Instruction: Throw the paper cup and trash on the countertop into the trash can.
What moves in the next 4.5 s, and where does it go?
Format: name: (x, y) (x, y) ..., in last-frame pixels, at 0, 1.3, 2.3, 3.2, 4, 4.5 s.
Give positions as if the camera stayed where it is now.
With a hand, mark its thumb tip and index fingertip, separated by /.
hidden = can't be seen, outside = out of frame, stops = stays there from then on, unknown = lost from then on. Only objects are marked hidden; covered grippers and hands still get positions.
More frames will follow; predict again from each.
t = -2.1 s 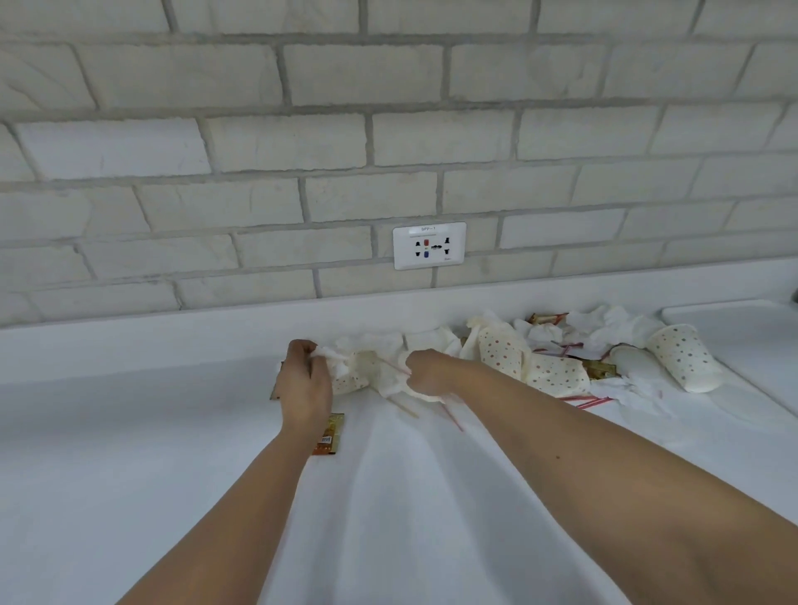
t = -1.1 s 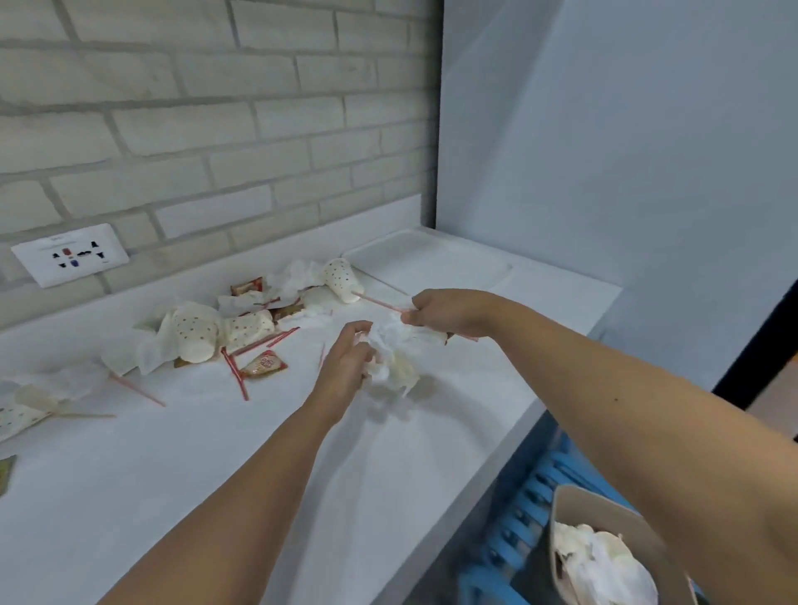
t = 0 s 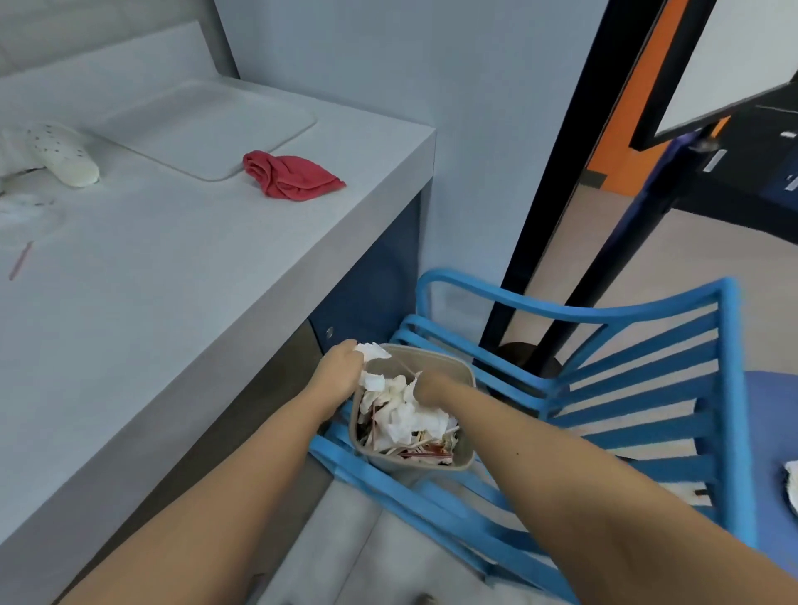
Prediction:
crumpled white tissue wad with straw: (393, 397) (409, 428) (406, 417) stops
left hand: (356, 362)/(365, 364) (376, 366)/(352, 337) outside outside outside outside
right hand: (426, 389)/(425, 391) (427, 433)/(432, 425) (81, 299)/(89, 298) outside outside outside

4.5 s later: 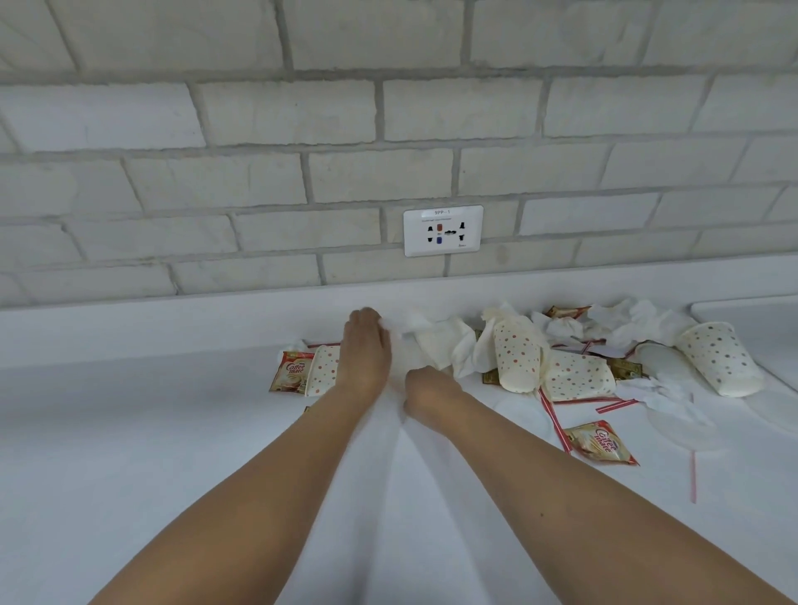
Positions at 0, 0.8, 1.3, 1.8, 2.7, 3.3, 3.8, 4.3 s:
white tissue with stirrer sticks: (394, 343) (353, 424) (266, 419) (290, 411) (781, 570) hidden hidden hidden
crushed dotted paper cup: (323, 371) (323, 371) (331, 369) (364, 369) outside outside outside outside
left hand: (373, 319)/(376, 320) (367, 360)/(382, 376) (256, 366)/(272, 388) (279, 356)/(298, 370) (756, 448)/(781, 498) outside outside outside
right hand: (416, 399)/(416, 395) (365, 384)/(374, 398) (323, 381)/(349, 332) (365, 377)/(372, 346) outside unknown

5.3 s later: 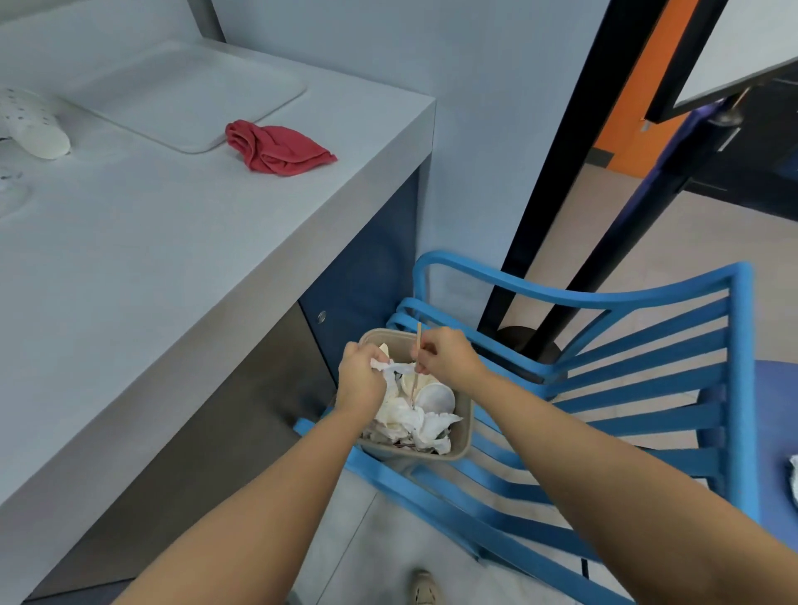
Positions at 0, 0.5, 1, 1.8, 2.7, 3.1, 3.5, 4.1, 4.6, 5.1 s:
white tissue with stirrer sticks: (394, 374) (411, 403) (405, 417) (397, 418) (383, 413) stops
left hand: (367, 369)/(385, 363) (385, 390)/(396, 383) (385, 426)/(384, 418) (376, 410)/(384, 394) (265, 292)/(278, 295) (11, 281)/(12, 264) outside outside outside outside
right hand: (422, 353)/(418, 366) (437, 365)/(436, 377) (451, 342)/(450, 355) (431, 437)/(423, 428) (316, 325)/(333, 328) (113, 297)/(134, 293) outside outside outside outside

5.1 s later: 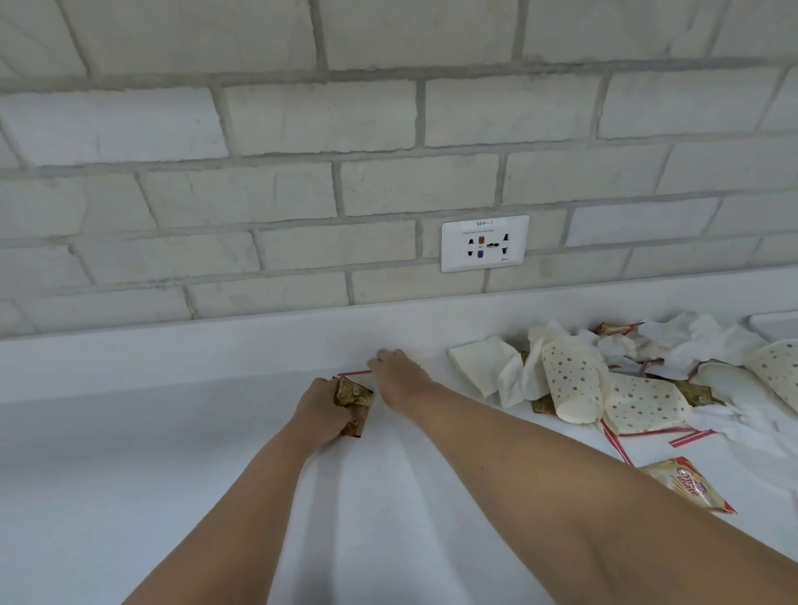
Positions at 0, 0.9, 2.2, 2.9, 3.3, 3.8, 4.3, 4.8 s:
gold and red sachets: (353, 405) (376, 415) (788, 501) hidden hidden outside stops
thin red straw: (359, 373) (475, 315) outside hidden hidden hidden hidden hidden
white paper napkin: (484, 365) (478, 370) outside hidden hidden hidden hidden hidden
left hand: (360, 409)/(354, 398) (386, 424)/(373, 405) outside unknown
right hand: (391, 378)/(373, 364) (499, 339)/(502, 323) outside unknown

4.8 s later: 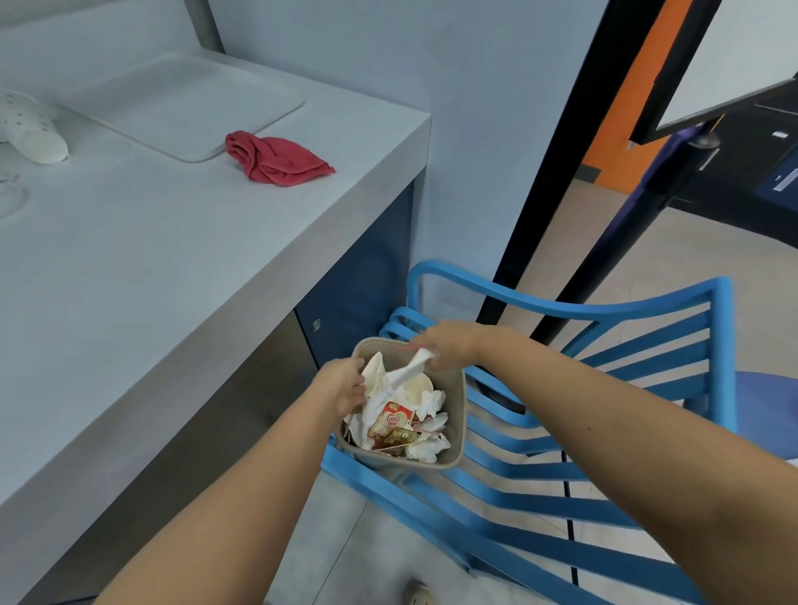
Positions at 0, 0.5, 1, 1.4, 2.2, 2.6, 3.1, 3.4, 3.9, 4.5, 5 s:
white paper napkin: (401, 375) (412, 384) (429, 406) stops
left hand: (366, 364)/(374, 369) (347, 352)/(337, 342) (351, 345)/(337, 334) (347, 335)/(334, 322) (166, 248)/(186, 246) outside outside outside outside outside outside
right hand: (420, 364)/(411, 357) (419, 428)/(410, 385) (381, 355)/(376, 358) (400, 432)/(393, 438) (236, 305)/(264, 313) (33, 275)/(60, 276) outside outside outside outside outside

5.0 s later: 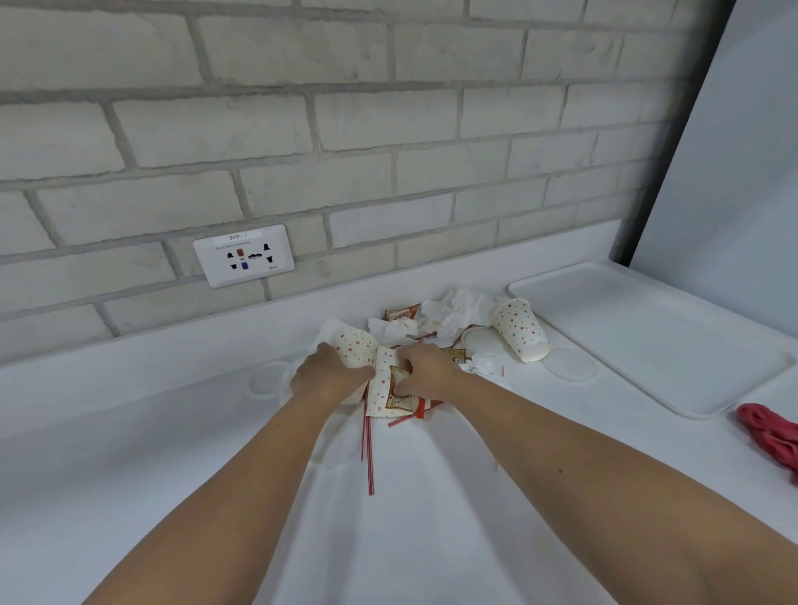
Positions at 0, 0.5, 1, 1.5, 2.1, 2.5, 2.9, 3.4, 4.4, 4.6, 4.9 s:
dotted paper cup: (353, 348) (425, 343) outside outside outside outside outside outside stops
flattened dotted paper cup: (388, 387) (483, 397) outside outside outside outside outside outside stops
red and beige sachet: (407, 393) (503, 388) outside outside outside outside stops
left hand: (373, 367)/(329, 355) (455, 355)/(399, 311) outside/(776, 455) outside outside outside outside outside outside outside outside
right hand: (402, 392)/(412, 374) (487, 382)/(475, 361) outside outside outside outside outside outside outside outside outside

